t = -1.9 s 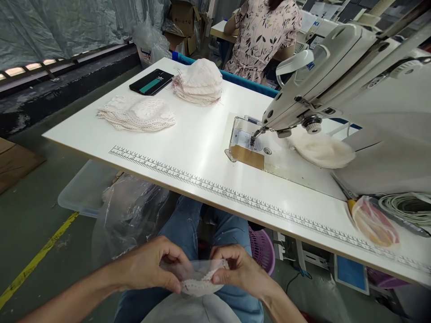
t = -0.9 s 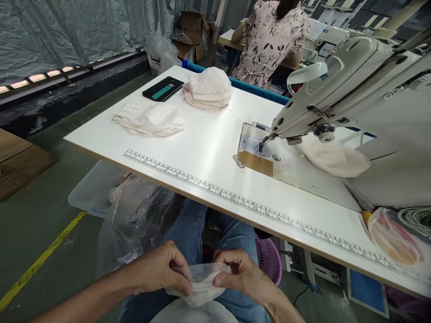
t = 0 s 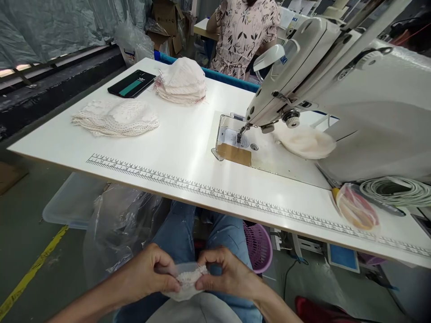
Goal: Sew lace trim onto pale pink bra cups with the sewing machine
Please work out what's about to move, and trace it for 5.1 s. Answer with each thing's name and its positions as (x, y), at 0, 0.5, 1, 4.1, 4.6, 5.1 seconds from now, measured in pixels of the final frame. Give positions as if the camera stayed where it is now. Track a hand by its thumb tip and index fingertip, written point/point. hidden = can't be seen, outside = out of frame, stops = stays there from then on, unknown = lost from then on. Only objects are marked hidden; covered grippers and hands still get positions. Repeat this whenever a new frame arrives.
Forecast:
pale pink lace cup with stitched edge: (186, 280) (188, 283) (188, 291) hidden hidden (240, 274)
left hand: (180, 289)/(171, 295) (190, 289)/(180, 297) (186, 300)/(173, 300) unknown
right hand: (195, 292)/(196, 281) (193, 300)/(195, 289) (193, 301)/(196, 297) (421, 248)/outside outside (352, 198)/(353, 204)

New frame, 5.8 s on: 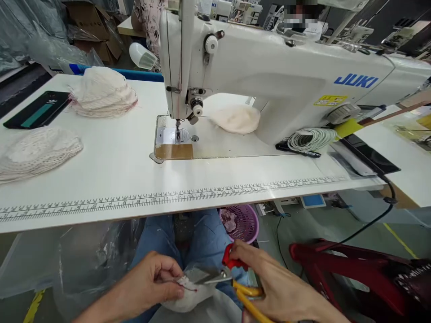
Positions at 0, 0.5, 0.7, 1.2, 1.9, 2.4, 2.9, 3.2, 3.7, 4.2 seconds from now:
pale pink lace cup with stitched edge: (189, 291) (186, 294) (184, 294) (183, 295) (182, 294) (184, 290) (188, 284) (184, 278) (174, 287) (171, 292)
red and yellow scissors: (232, 279) (222, 286) (222, 284) (222, 283) (223, 282) (226, 280) (260, 184) (263, 175) stops
left hand: (186, 292)/(179, 291) (186, 291)/(185, 298) (186, 291)/(186, 299) (186, 291)/(185, 300) (189, 284)/(182, 293) (188, 283)/(183, 290) (195, 280)/(189, 282) (189, 281)/(186, 280) (174, 294)/(166, 300) (171, 294)/(166, 300)
right hand: outside/(229, 267) (229, 320)/(220, 277) (228, 317)/(223, 281) (225, 313)/(228, 287) (222, 308)/(226, 283) (223, 301)/(221, 270) (268, 189)/(260, 182) (238, 223)/(230, 209) (177, 294)/(187, 282) (170, 306)/(178, 285)

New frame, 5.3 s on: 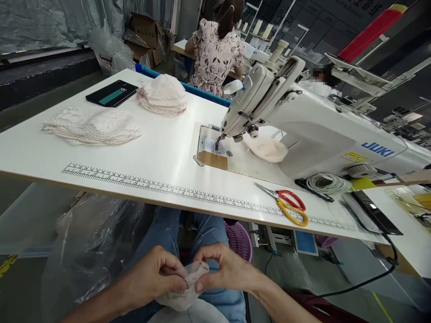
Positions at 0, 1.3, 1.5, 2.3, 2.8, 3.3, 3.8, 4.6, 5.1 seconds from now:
pale pink lace cup with stitched edge: (185, 286) (189, 277) (191, 278) (167, 171) (168, 98) stops
pale pink lace panel: hidden hidden hidden hidden hidden hidden hidden (121, 130) (153, 133)
left hand: (187, 286)/(186, 295) (189, 283)/(184, 288) (186, 284)/(186, 288) (139, 163)/(143, 179) (157, 73)/(156, 70) (161, 83)/(162, 77) (111, 126)/(120, 131) (59, 69)/(64, 77) unknown
right hand: (193, 291)/(195, 278) (192, 276)/(196, 273) (195, 279)/(198, 274) (171, 109)/(175, 126) (179, 71)/(182, 72) (183, 82)/(186, 81) (141, 122)/(135, 127) (137, 128)/(141, 124) (154, 112)/(163, 119)

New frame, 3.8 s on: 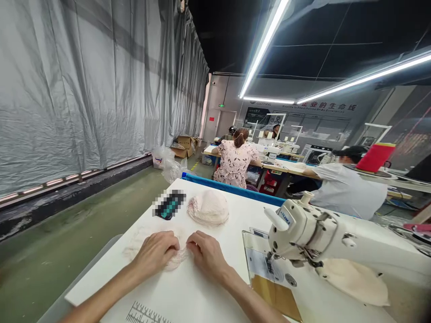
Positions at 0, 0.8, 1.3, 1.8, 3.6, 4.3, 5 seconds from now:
pale pink lace panel: hidden (157, 231) hidden hidden hidden (244, 302) (244, 302)
pale pink lace panel: hidden (174, 249) (210, 270) outside outside stops
left hand: (171, 251)/(176, 257) (154, 215)/(155, 218) unknown
right hand: (193, 243)/(187, 248) (188, 247)/(191, 242) (213, 250)/(219, 254) outside outside unknown

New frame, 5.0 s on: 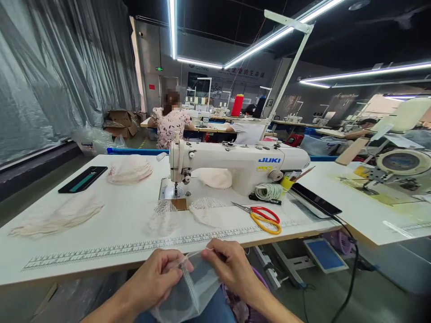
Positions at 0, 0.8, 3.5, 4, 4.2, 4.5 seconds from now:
sheer mesh cup lining: (189, 289) (187, 269) (237, 207) (211, 261) (209, 299) (179, 305)
left hand: (188, 270)/(190, 273) (175, 235)/(192, 241) unknown
right hand: (201, 249)/(208, 264) (192, 273)/(196, 281) (258, 199)/(250, 203) (237, 233)/(208, 251) (203, 262)/(187, 266) (194, 286)/(194, 287)

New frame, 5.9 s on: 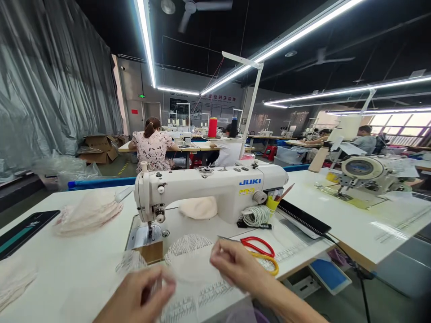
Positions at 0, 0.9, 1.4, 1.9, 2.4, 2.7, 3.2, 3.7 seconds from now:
pale pink lace panel: (130, 266) (140, 287) (142, 302) (142, 295) (138, 298) (139, 298) (138, 300) (137, 303)
pale pink lace panel: (191, 256) (195, 230) stops
sheer mesh cup lining: (195, 292) (145, 293) (131, 288) (131, 276) (130, 279) (131, 277) (132, 278) (130, 281)
right hand: (210, 260)/(212, 270) (177, 248)/(174, 240) (154, 272)/(149, 282) (156, 260)/(152, 275) unknown

